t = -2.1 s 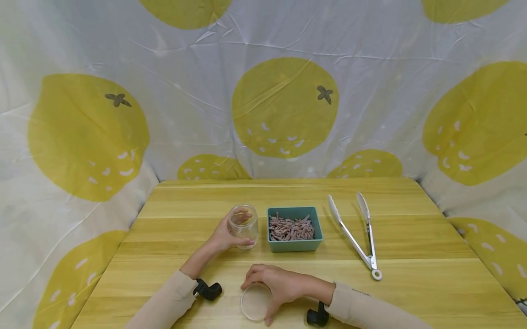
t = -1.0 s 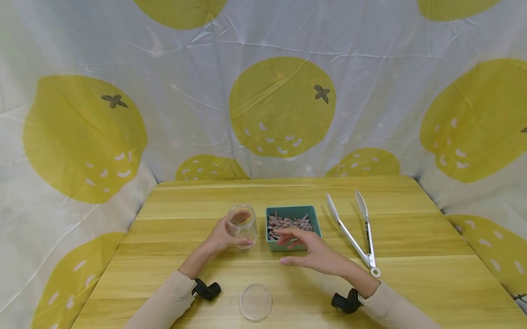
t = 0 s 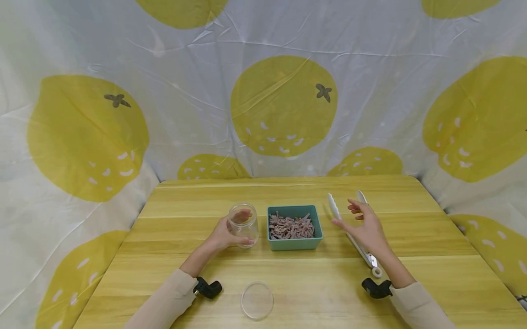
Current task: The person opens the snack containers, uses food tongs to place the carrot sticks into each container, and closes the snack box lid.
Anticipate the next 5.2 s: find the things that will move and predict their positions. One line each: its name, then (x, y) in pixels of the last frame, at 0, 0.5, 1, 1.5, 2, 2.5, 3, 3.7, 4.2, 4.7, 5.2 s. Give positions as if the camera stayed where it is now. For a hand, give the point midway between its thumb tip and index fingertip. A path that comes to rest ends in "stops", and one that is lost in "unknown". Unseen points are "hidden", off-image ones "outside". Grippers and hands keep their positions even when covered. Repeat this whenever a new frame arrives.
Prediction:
metal tongs with white tips: (359, 234) (359, 234) (360, 233) (359, 233) (359, 233) (358, 232) (356, 229) (355, 210) (328, 221) (318, 224) (316, 221)
right hand: (336, 210) (353, 212) (354, 220) (353, 224) (354, 226) (351, 228) (351, 225) (350, 210) (329, 223) (318, 224) (316, 222)

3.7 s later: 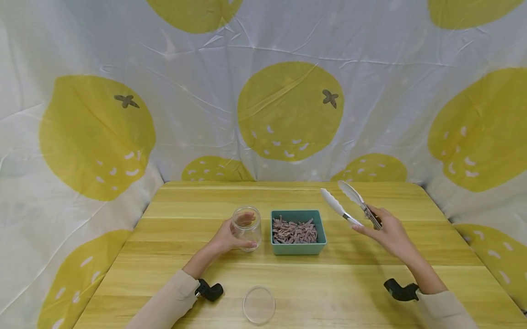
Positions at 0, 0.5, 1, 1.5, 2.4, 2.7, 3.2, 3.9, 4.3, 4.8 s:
metal tongs with white tips: (360, 216) (333, 227) (323, 229) (321, 226) (318, 226) (318, 226) (319, 224) (319, 218) (320, 216) (322, 209)
bunch of purplish snack sticks: hidden hidden hidden hidden (283, 226) (283, 226) (283, 225) (281, 220) (281, 219) (281, 212)
right hand: (354, 215) (333, 228) (322, 229) (320, 227) (317, 228) (318, 229) (319, 226) (320, 220) (322, 217) (325, 211)

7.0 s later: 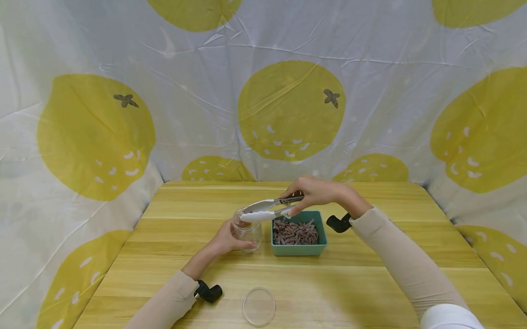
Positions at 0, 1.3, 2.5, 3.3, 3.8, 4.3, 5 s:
metal tongs with white tips: (276, 207) (300, 206) (317, 225) (316, 225) (318, 222) (317, 225) (314, 225)
right hand: (278, 209) (302, 208) (319, 224) (318, 225) (320, 222) (319, 225) (316, 226)

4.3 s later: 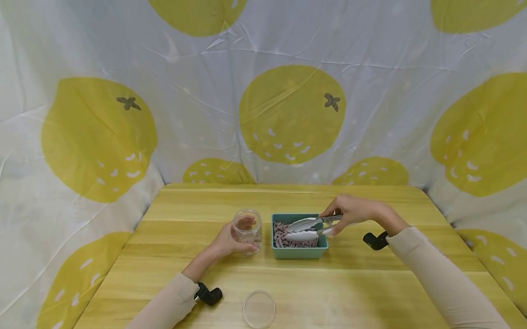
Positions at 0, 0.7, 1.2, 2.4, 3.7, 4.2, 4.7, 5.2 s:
metal tongs with white tips: (318, 228) (315, 228) (318, 223) (302, 201) (268, 206) (261, 211) (266, 207) (286, 210)
bunch of purplish snack sticks: hidden (283, 235) (284, 230) (264, 209) (242, 224) (238, 230) hidden hidden
right hand: (320, 227) (317, 228) (319, 223) (305, 202) (270, 207) (264, 210) (267, 207) (288, 210)

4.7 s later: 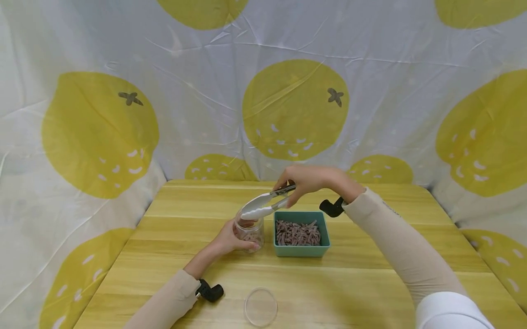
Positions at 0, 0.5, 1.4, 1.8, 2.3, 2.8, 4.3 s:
metal tongs with white tips: (272, 202) (292, 204) (311, 217) (309, 218) (311, 221) (314, 222) (325, 219)
right hand: (273, 202) (294, 204) (314, 214) (312, 216) (312, 220) (316, 221) (327, 218)

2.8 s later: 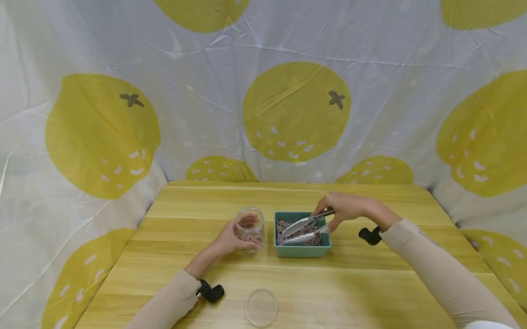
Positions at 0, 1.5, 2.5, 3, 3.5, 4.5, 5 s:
metal tongs with white tips: (312, 227) (324, 224) stops
right hand: (314, 226) (325, 223) (323, 225) (324, 224) stops

